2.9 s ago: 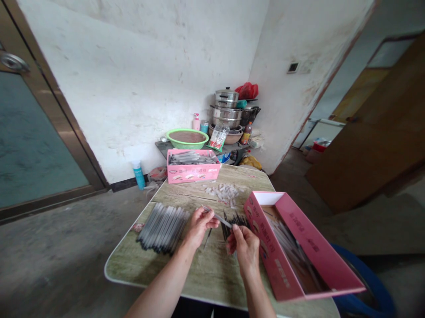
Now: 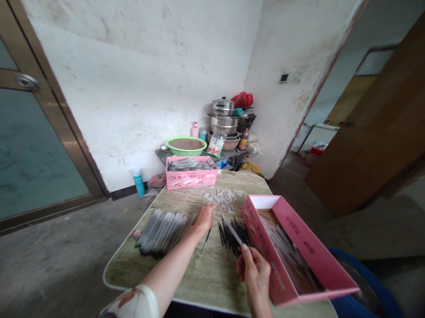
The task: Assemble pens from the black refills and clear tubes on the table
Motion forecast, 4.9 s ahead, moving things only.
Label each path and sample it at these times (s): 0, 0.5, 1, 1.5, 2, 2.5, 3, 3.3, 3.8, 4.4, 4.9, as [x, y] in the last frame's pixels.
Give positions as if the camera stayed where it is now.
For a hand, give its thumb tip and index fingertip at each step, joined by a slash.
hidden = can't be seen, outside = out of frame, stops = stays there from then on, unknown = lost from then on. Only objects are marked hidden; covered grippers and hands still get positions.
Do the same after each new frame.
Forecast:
clear pen tube: [236, 236] [228, 239] [225, 236] [225, 237] [198, 237] [176, 238] hidden hidden hidden hidden hidden
black pen refill: [207, 237] [207, 237] [207, 237] [207, 237] [207, 237] [207, 237] [210, 230] [216, 227] [214, 227] [211, 222] [215, 222]
clear pen tube: hidden hidden hidden hidden hidden hidden hidden hidden hidden [278, 225] [260, 226]
left hand: [216, 214]/[218, 212] [208, 214]/[210, 213] [213, 218]/[213, 218] [213, 218]/[212, 219] [204, 209]/[205, 210] [183, 213]/[183, 217] [211, 233]/[209, 234] [212, 230]/[211, 236] [218, 225]/[219, 225] [215, 225]/[217, 222] [218, 227]/[220, 228]
right hand: [244, 246]/[241, 258] [238, 252]/[234, 262] [235, 251]/[233, 257] [237, 248]/[234, 264] [236, 246]/[231, 261] [236, 258]/[233, 275] [238, 260]/[238, 279] [241, 265]/[244, 289] [282, 239]/[279, 238] [279, 227]/[281, 232] [264, 218]/[266, 227]

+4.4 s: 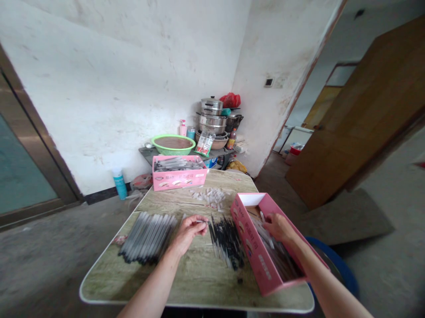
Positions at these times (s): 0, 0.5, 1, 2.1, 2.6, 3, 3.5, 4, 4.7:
clear pen tube: [264, 220] [250, 223] [239, 223] [235, 226] [224, 240] [219, 240] [205, 233] stops
black pen tip: [240, 281] [240, 281] [240, 281] hidden hidden hidden hidden [228, 264] [217, 247]
left hand: [206, 224]/[208, 221] [209, 226]/[210, 227] [206, 222]/[205, 221] [207, 228]/[205, 224] [222, 243]/[225, 223] [219, 234]/[221, 243] [206, 230]/[208, 233] stops
right hand: [265, 222]/[266, 227] [254, 214]/[255, 223] [243, 217]/[244, 223] [240, 225]/[239, 227] [228, 232]/[230, 239] [227, 229]/[225, 241] [242, 279]/[238, 281] [229, 265]/[231, 267] [218, 251]/[218, 251]

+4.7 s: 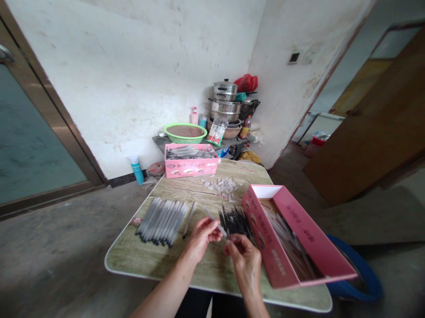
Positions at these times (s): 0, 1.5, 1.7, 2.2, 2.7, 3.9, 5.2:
right hand: [229, 241]/[229, 241] [232, 239]/[229, 240] [232, 237]/[228, 243] [231, 239]/[227, 248] [229, 240]/[227, 238] [233, 234]/[230, 249] [229, 242]/[228, 257]

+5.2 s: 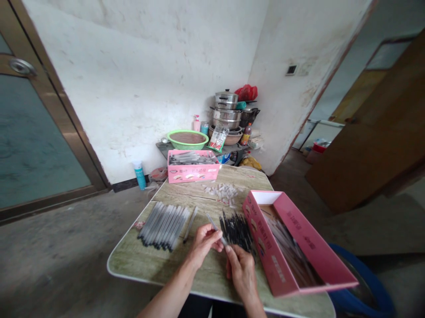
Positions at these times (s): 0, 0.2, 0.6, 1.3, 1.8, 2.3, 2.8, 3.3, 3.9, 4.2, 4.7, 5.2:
clear pen tube: [218, 233] [232, 233] [243, 233] [240, 235] [229, 236] [228, 239] [225, 239] [226, 238] stops
small clear end cap: hidden hidden hidden [224, 201] [216, 209] [213, 210] [213, 210] [218, 215] hidden hidden hidden hidden
left hand: [222, 232]/[222, 234] [220, 221]/[220, 220] [226, 209]/[231, 207] [225, 204]/[226, 202] [214, 214]/[215, 209] [211, 211]/[212, 210] [210, 211]/[212, 209] [217, 214]/[220, 213] stops
right hand: [229, 247]/[228, 262] [240, 251]/[235, 263] [250, 254]/[242, 263] [247, 258]/[241, 273] [238, 260]/[235, 276] [238, 260]/[235, 276] [233, 262]/[232, 276] [234, 262]/[230, 266] [234, 261]/[232, 274] unknown

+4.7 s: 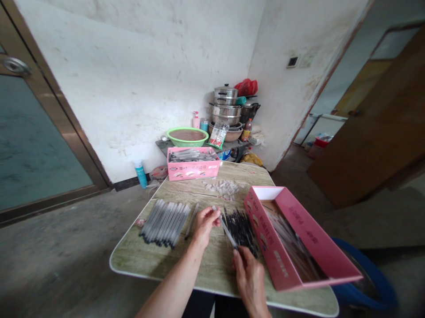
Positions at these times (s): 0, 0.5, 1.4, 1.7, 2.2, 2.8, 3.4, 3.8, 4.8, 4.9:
clear pen tube: [227, 231] [229, 232] [227, 233] [209, 225] [190, 221] stops
clear pen tube: hidden hidden hidden hidden hidden hidden hidden [285, 226] [240, 237] [240, 236]
left hand: [220, 211]/[220, 210] [221, 212]/[222, 210] [220, 212]/[221, 210] [210, 204]/[211, 199] [194, 212]/[194, 210] [222, 221]/[224, 219] [222, 225]/[221, 216] [226, 227]/[220, 216] [217, 222]/[217, 218] [217, 222]/[216, 219]

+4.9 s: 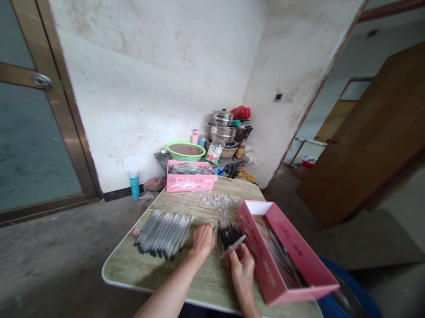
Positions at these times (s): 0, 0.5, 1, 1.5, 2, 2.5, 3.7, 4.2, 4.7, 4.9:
clear pen tube: [233, 246] [237, 246] [242, 246] [242, 246] [240, 245] [213, 222] [207, 224] [202, 222] stops
black pen refill: hidden [215, 237] [214, 242] [217, 247] hidden hidden hidden hidden hidden hidden
left hand: [211, 234]/[210, 231] [209, 230]/[210, 228] [209, 244]/[212, 245] [210, 247]/[214, 248] [226, 255]/[232, 250] [215, 229]/[217, 226] [212, 228]/[212, 228] [209, 227]/[208, 227] stops
right hand: [232, 247]/[233, 254] [234, 248]/[235, 253] [241, 246]/[241, 248] [241, 246]/[241, 248] [237, 248]/[235, 254] [216, 260]/[215, 262] [228, 229]/[225, 230] [226, 231]/[223, 233] [222, 231]/[221, 234] [221, 241]/[219, 240]

